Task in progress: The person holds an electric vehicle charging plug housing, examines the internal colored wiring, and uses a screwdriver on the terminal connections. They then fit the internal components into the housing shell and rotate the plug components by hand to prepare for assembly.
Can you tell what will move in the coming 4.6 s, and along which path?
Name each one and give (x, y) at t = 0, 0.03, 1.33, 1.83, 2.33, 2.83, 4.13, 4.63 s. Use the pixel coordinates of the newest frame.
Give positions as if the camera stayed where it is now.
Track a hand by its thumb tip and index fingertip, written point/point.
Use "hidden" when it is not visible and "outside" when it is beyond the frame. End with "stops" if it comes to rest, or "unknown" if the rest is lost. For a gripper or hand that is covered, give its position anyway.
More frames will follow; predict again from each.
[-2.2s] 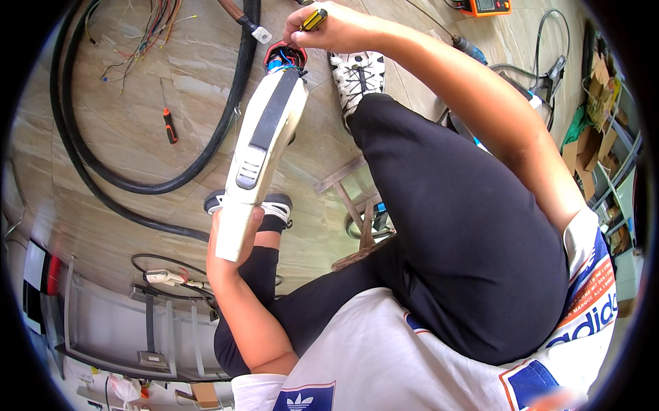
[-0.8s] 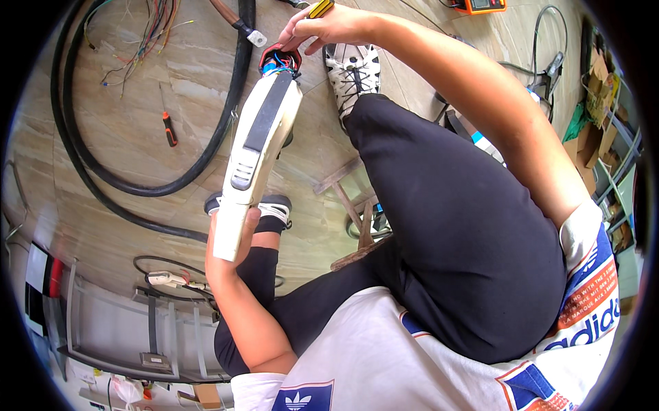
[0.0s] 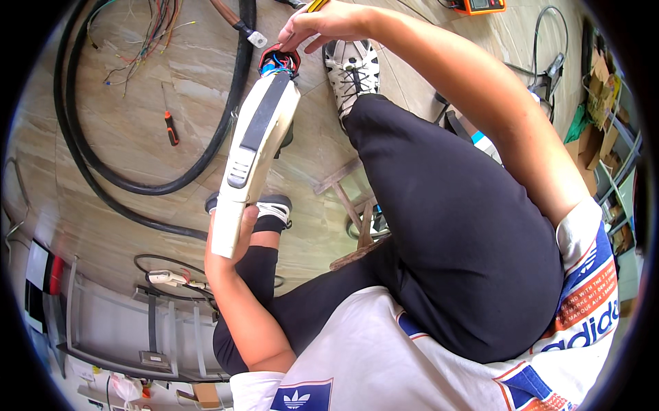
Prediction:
white charging plug housing: (257, 141) (258, 141) (257, 140) (259, 141) (261, 137) (267, 139) (129, 290) (135, 304)
black plug connector head: (279, 58) (279, 58) (280, 58) (280, 57) (281, 55) (279, 56) (177, 290) (197, 285)
yellow and black screwdriver: (316, 6) (316, 5) (317, 12) (317, 12) (358, 21) (385, 30) hidden hidden
left hand: (255, 207)/(251, 201) (255, 207)/(251, 201) (256, 209)/(250, 200) (261, 205)/(253, 201) (259, 208)/(254, 202) (264, 210)/(258, 204) (142, 336)/(142, 302) (151, 351)/(151, 329)
right hand: (290, 30)/(276, 41) (289, 30)/(276, 41) (290, 34)/(281, 42) (287, 34)/(279, 40) outside/(350, 8) (391, 36)/(398, 33) (229, 321)/(195, 265) (218, 310)/(205, 272)

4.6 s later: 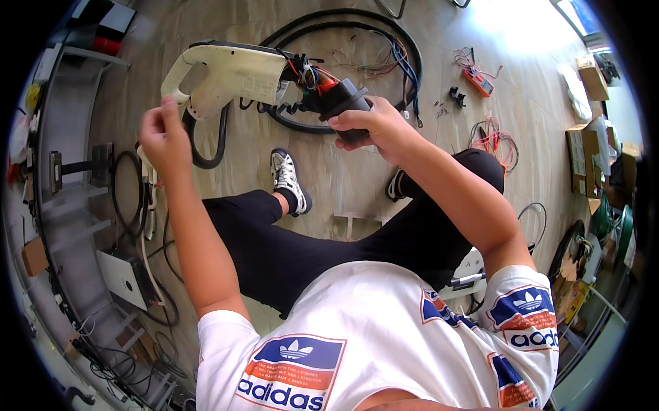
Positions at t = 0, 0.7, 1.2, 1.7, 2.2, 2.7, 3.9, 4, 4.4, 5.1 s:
white charging plug housing: (229, 78) (179, 99) (165, 98) (182, 98) (197, 97) (225, 86) (236, 100) (243, 102) (238, 73) (179, 112)
black plug connector head: (345, 105) (299, 132) (288, 102) (303, 114) (293, 146) (298, 155) (317, 142) (321, 152) (334, 112) (314, 128)
left hand: (177, 96)/(180, 105) (149, 128)/(207, 58) (146, 127)/(178, 60) (152, 118)/(194, 60) (167, 84)/(208, 53) (189, 72)/(223, 50) (197, 74)/(224, 52) (202, 76)/(233, 53) (212, 66)/(255, 58) (269, 130)/(283, 100)
right hand: (335, 121)/(336, 115) (299, 169)/(289, 147) (281, 150)/(277, 89) (290, 143)/(295, 92) (280, 175)/(287, 130) (288, 180)/(288, 144) (306, 170)/(306, 143) (308, 180)/(312, 136) (324, 135)/(323, 117) (311, 159)/(314, 116)

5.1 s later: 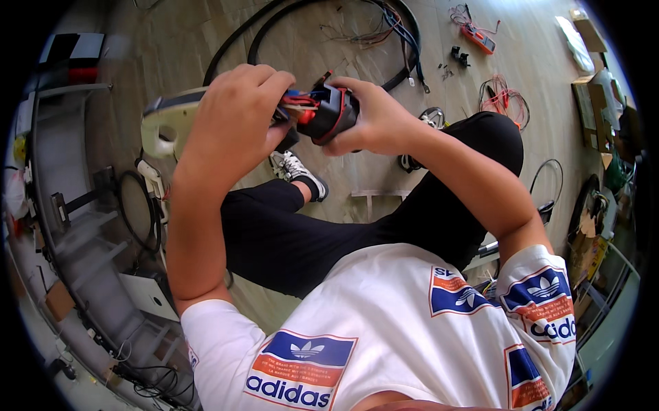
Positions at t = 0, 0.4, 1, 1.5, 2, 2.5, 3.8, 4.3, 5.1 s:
white charging plug housing: (170, 118) (215, 185) (267, 247) (311, 241) (266, 250) (259, 252) (257, 251) (254, 250) (255, 244)
black plug connector head: (329, 113) (323, 151) (335, 174) (340, 166) (349, 194) (336, 222) (330, 238) (333, 237) (338, 211)
left hand: (279, 123)/(291, 84) (278, 186)/(283, 142) (323, 219)/(303, 195) (338, 198)/(314, 183) (332, 227)/(322, 210) (321, 249)/(312, 233) (318, 264)/(308, 246) (315, 264)/(306, 246) (315, 238)/(310, 214)
right hand: (333, 148)/(326, 101) (336, 178)/(311, 129) (362, 179)/(320, 156) (352, 192)/(319, 147) (361, 217)/(342, 182) (348, 234)/(330, 208) (330, 253)/(335, 226) (335, 251)/(332, 228) (323, 181)/(329, 200)

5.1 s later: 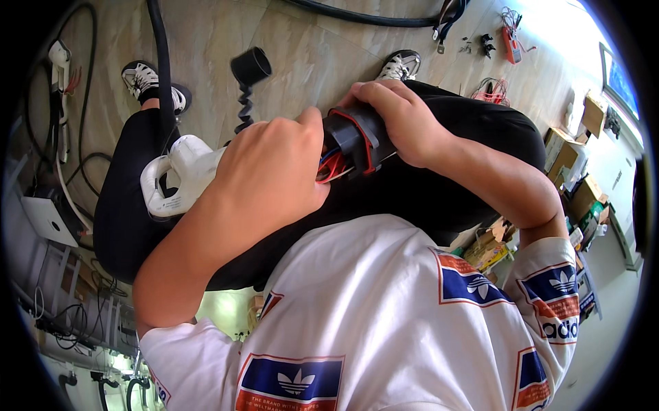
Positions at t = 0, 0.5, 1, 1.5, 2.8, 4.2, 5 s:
white charging plug housing: (187, 175) (187, 174) (189, 174) (283, 168) (347, 49) (361, 31) (350, 54)
black plug connector head: (358, 139) (361, 139) (369, 138) (420, 27) hidden hidden hidden
left hand: (308, 174)/(305, 131) (312, 170)/(304, 138) (320, 169)/(312, 135) (382, 102)/(342, 59) outside unknown
right hand: (354, 85)/(340, 116) (374, 163)/(337, 107) (383, 164)/(346, 106) (405, 72)/outside (319, 93)/(290, 32) (367, 51)/outside (366, 96)/(323, 17)

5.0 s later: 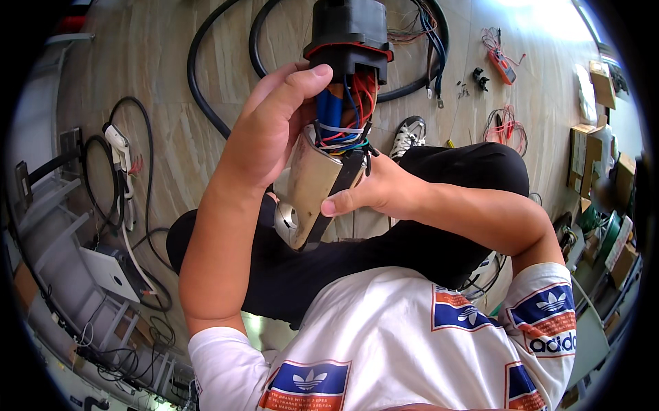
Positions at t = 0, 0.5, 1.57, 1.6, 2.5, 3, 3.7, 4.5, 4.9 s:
white charging plug housing: (319, 185) (339, 191) (336, 199) (335, 200) (333, 202) (328, 211) (327, 209) hidden hidden
black plug connector head: (349, 39) (376, 51) (369, 69) (367, 69) (364, 73) (361, 77) (354, 73) (333, 166) (357, 217)
left hand: (312, 65)/(346, 69) (319, 58)/(364, 69) (324, 64)/(366, 77) (320, 65)/(365, 76) (310, 71)/(352, 87) (309, 92)/(344, 98) (313, 81)/(349, 98) (365, 243)/(343, 137) (379, 272)/(356, 167)
right hand: (323, 211)/(307, 160) (351, 220)/(329, 167) (344, 234)/(321, 173) (343, 235)/(320, 174) (342, 235)/(322, 179) (345, 245)/(318, 191) (343, 242)/(317, 183) (364, 254)/(341, 211) (379, 249)/(350, 206)

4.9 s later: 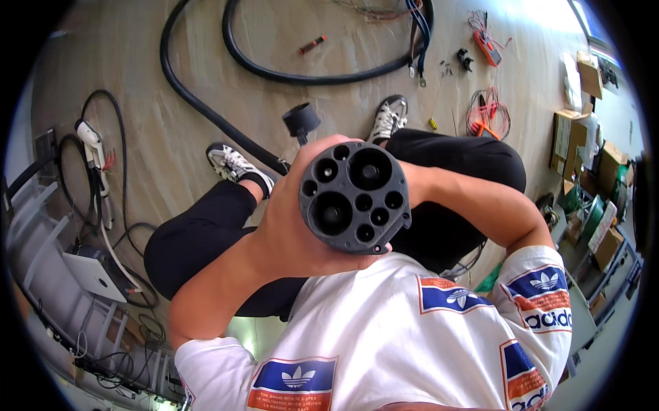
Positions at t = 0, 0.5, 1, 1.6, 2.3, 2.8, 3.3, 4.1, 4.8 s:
white charging plug housing: hidden (305, 184) (304, 185) (304, 186) (314, 201) (324, 214) (306, 211) (302, 201) (295, 181)
black plug connector head: (353, 197) (370, 245) (366, 243) (370, 243) (325, 156) (313, 118) (277, 70) (269, 59) (265, 48)
left hand: (378, 255)/(353, 142) (383, 268)/(370, 184) (382, 270)/(365, 184) (381, 264)/(365, 186) (358, 212)/(328, 126) (348, 167)/(317, 87) (297, 104)/(256, 28) (298, 78)/(250, 36) (309, 61)/(253, 26)
right hand: (370, 230)/(338, 186) (362, 223)/(338, 191) (361, 226)/(336, 194) (358, 227)/(329, 194) (349, 229)/(326, 180) (321, 209)/(309, 164) (278, 177)/(279, 135) (269, 158)/(276, 124) (285, 112)/(276, 107)

